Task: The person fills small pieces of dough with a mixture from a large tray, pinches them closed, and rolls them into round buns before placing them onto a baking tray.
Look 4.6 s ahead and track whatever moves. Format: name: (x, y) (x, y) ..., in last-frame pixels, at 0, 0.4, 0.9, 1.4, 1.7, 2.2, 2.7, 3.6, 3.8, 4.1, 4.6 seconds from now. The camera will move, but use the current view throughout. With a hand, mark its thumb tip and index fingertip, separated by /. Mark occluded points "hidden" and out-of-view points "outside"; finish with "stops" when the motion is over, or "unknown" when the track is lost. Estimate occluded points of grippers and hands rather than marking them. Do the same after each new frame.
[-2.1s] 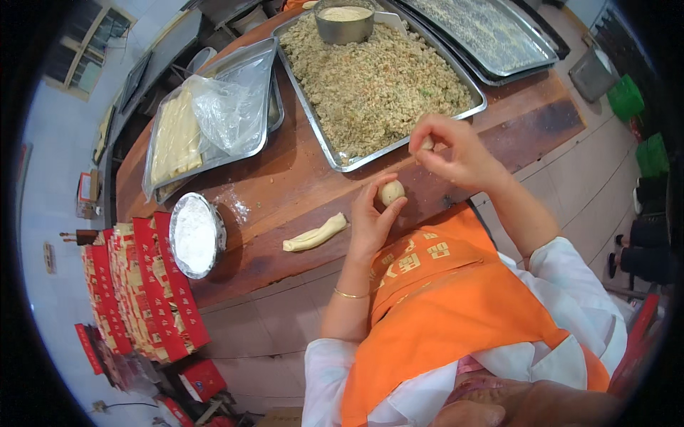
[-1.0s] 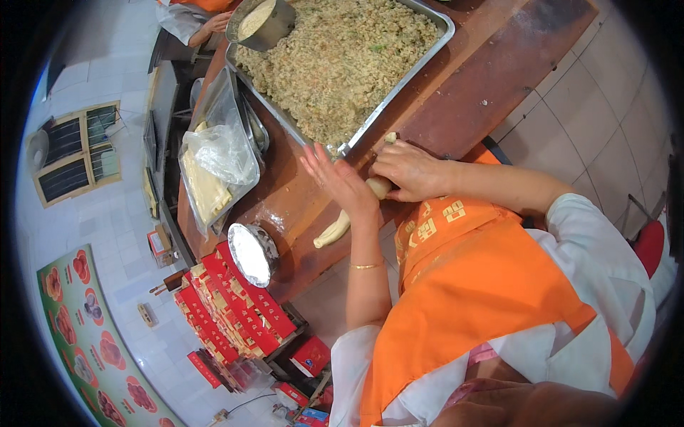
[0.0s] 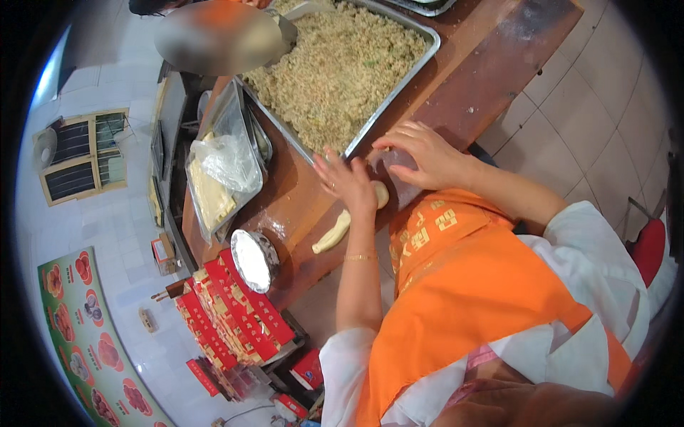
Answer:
round filled dough bun: (378, 194) (366, 190) (382, 93) outside outside outside stops
strip of pale dough: (333, 234) (333, 234) (333, 234) (333, 234) (333, 234) (333, 234) (334, 237) (332, 210) (310, 232) (317, 223) (317, 223)
dough piece for a filled bun: hidden hidden hidden hidden hidden hidden hidden (347, 214) (351, 207) (366, 204) (368, 208)
small dough scrap: (384, 147) (384, 147) (384, 147) (384, 147) (384, 147) (384, 147) (384, 147) (384, 147) (384, 147) (384, 147) (373, 164)
left hand: (355, 161)/(324, 149) (362, 186)/(355, 173) (340, 134)/(355, 110) (343, 157)/(358, 141) (343, 153)/(359, 140) (332, 219)/(322, 207) (348, 236)/(338, 226) (332, 212)/(328, 207) (334, 216)/(324, 197) (367, 206)/(362, 197) (358, 209)/(355, 204)
right hand: (395, 168)/(382, 146) (393, 167)/(378, 148) (391, 106)/(372, 71) outside outside (390, 86)/(381, 84) (349, 231)/(335, 222) (351, 217)/(359, 220) (359, 213)/(361, 213) (370, 211)/(373, 207) (381, 166)/(372, 160)

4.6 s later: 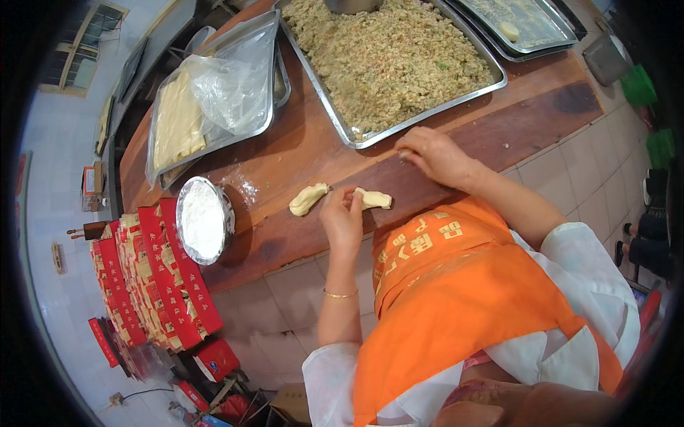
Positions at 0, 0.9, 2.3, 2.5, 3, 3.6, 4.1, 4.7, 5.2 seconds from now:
strip of pale dough: (308, 199) (308, 199) (337, 200) (332, 201) (338, 204) (353, 196) (324, 196) (313, 210) (313, 210)
dough piece for a filled bun: (373, 200) (390, 201) (373, 209) (373, 209) (373, 209) (373, 209) (366, 203) (385, 203) (375, 200)
left hand: (357, 198)/(355, 192) (389, 156)/(373, 121) (352, 201)/(330, 181) (341, 205)/(321, 188) (346, 203)/(334, 185) (346, 202)/(344, 199) (324, 207)/(315, 185) (369, 161)/(332, 147) (360, 154)/(321, 143)
right hand: (407, 162)/(401, 152) (417, 126)/(404, 111) (338, 196)/(327, 184) (341, 185)/(336, 179) (340, 207)/(329, 192) (354, 200)/(349, 192) (373, 207)/(373, 199) (392, 165)/(387, 155) (421, 139)/(416, 127)

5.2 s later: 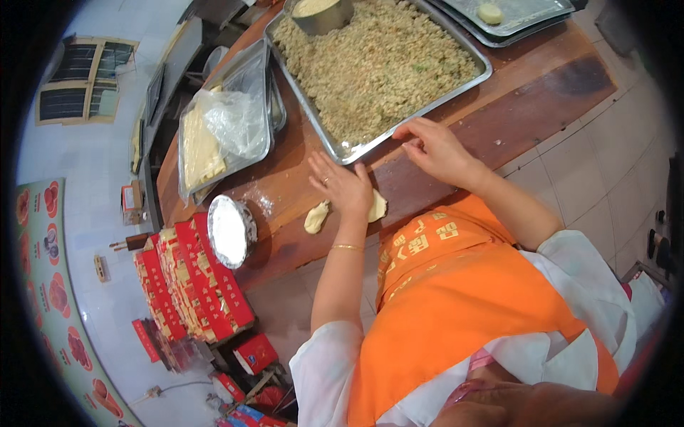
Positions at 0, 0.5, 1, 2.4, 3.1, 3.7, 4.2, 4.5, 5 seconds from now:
dough piece for a filled bun: (375, 206) (385, 211) (389, 211) (364, 192) (366, 141) (366, 103) (352, 87) (351, 93) (356, 85)
left hand: (359, 164)/(323, 157) (373, 174)/(339, 166) (379, 174)/(343, 164) (351, 184)/(362, 180) (354, 127)/(367, 115) (344, 81)/(359, 73) (348, 83)/(357, 75) (321, 82)/(349, 64) (326, 73)/(345, 70)
right hand: (402, 148)/(396, 137) (414, 107)/(397, 55) (414, 86)/(394, 63) (372, 33)/(382, 53) (384, 22)/(381, 45) (362, 88)/(344, 72) (365, 91)/(361, 81) (359, 87)/(356, 77) (347, 76)/(339, 61)

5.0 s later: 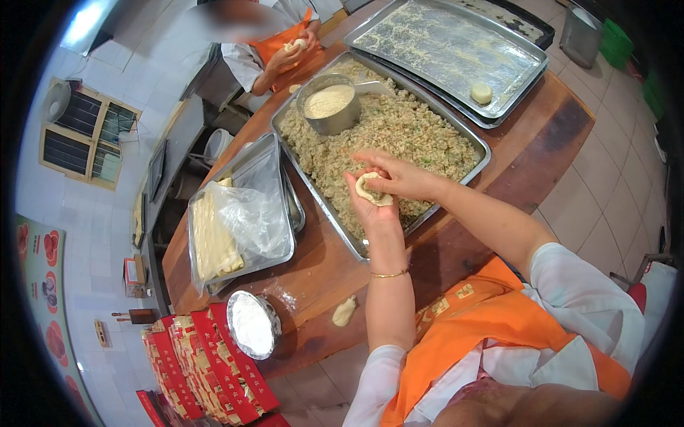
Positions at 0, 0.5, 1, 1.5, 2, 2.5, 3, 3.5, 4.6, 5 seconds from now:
dough piece for a filled bun: (374, 189) (374, 186) (363, 193) (378, 193) (385, 208) (379, 219) (390, 203) (395, 208) (403, 226) (405, 231)
left hand: (340, 175)/(359, 171) (353, 180)/(364, 167) (341, 186)/(352, 179) (351, 188)/(365, 176) (359, 195)/(370, 186) (352, 210)/(367, 191) (364, 212)/(383, 191) (371, 219)/(384, 192) (382, 226)/(398, 207) (389, 231)/(397, 209)
right hand: (366, 182)/(356, 165) (372, 166)/(360, 160) (376, 189)/(359, 160) (373, 199)/(361, 182) (381, 212)/(359, 190) (387, 238)/(362, 210) (376, 213)/(365, 194) (378, 219)/(366, 207) (394, 214)/(368, 221) (399, 221)/(373, 228)

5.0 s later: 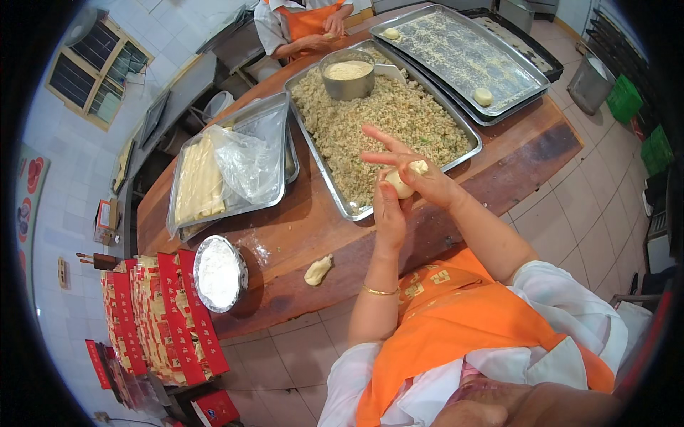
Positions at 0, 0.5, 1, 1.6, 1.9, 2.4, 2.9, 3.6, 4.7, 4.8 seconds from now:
dough piece for a filled bun: (401, 181) (403, 183) (401, 181) (402, 191) (390, 193) (377, 195) (373, 202) (380, 207) (361, 261) (359, 262)
small dough scrap: hidden hidden hidden hidden hidden (404, 175) (401, 185) hidden (389, 245) (389, 245)
left hand: (385, 180)/(394, 167) (400, 182)/(394, 163) (391, 183)/(399, 163) (401, 190)/(402, 174) (386, 185)/(389, 177) (360, 193)/(375, 179) (347, 197)/(368, 182) (361, 195)/(382, 190) (358, 254)/(348, 239) (345, 239)/(334, 227)
right hand: (402, 159)/(372, 172) (408, 155)/(372, 174) (411, 151)/(370, 172) (412, 151)/(365, 178) (387, 172)/(390, 174) (399, 186)/(399, 176) (395, 196)/(394, 188) (395, 209)/(398, 200) (403, 236)/(391, 222) (408, 232)/(397, 219)

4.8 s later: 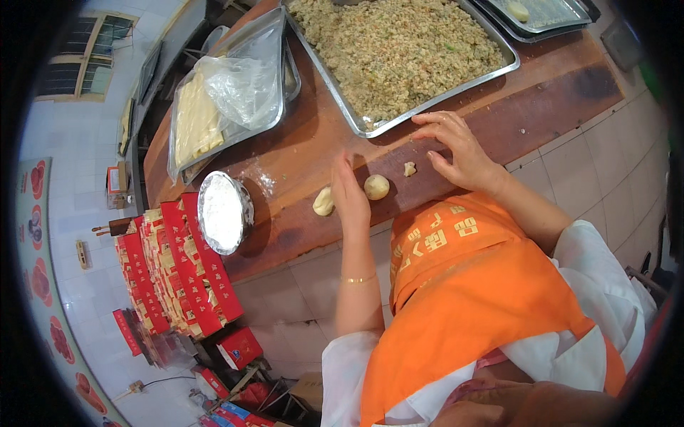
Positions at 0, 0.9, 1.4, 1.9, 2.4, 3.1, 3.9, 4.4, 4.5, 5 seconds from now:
strip of pale dough: (324, 201) (324, 201) (324, 201) (324, 201) (324, 201) (324, 201) (324, 201) (324, 201) (332, 196) (371, 182)
dough piece for a filled bun: (376, 187) (375, 189) (372, 187) (370, 185) (396, 171) (547, 13) (540, 12) stops
left hand: (358, 160)/(346, 147) (363, 151)/(336, 135) (374, 147)/(344, 133) (372, 174)/(349, 150) (355, 168)/(385, 149) (405, 134)/(416, 128) (393, 146)/(400, 140) (336, 210)/(314, 191) (341, 213)/(319, 193) (367, 192)/(361, 179)
right hand: (433, 153)/(421, 137) (441, 148)/(433, 136) (448, 157)/(441, 148) (445, 159)/(438, 152) (405, 184)/(385, 152) (542, 25)/(541, 5) outside (426, 153)/(421, 147) (403, 176)/(397, 170) (387, 183)/(376, 167)

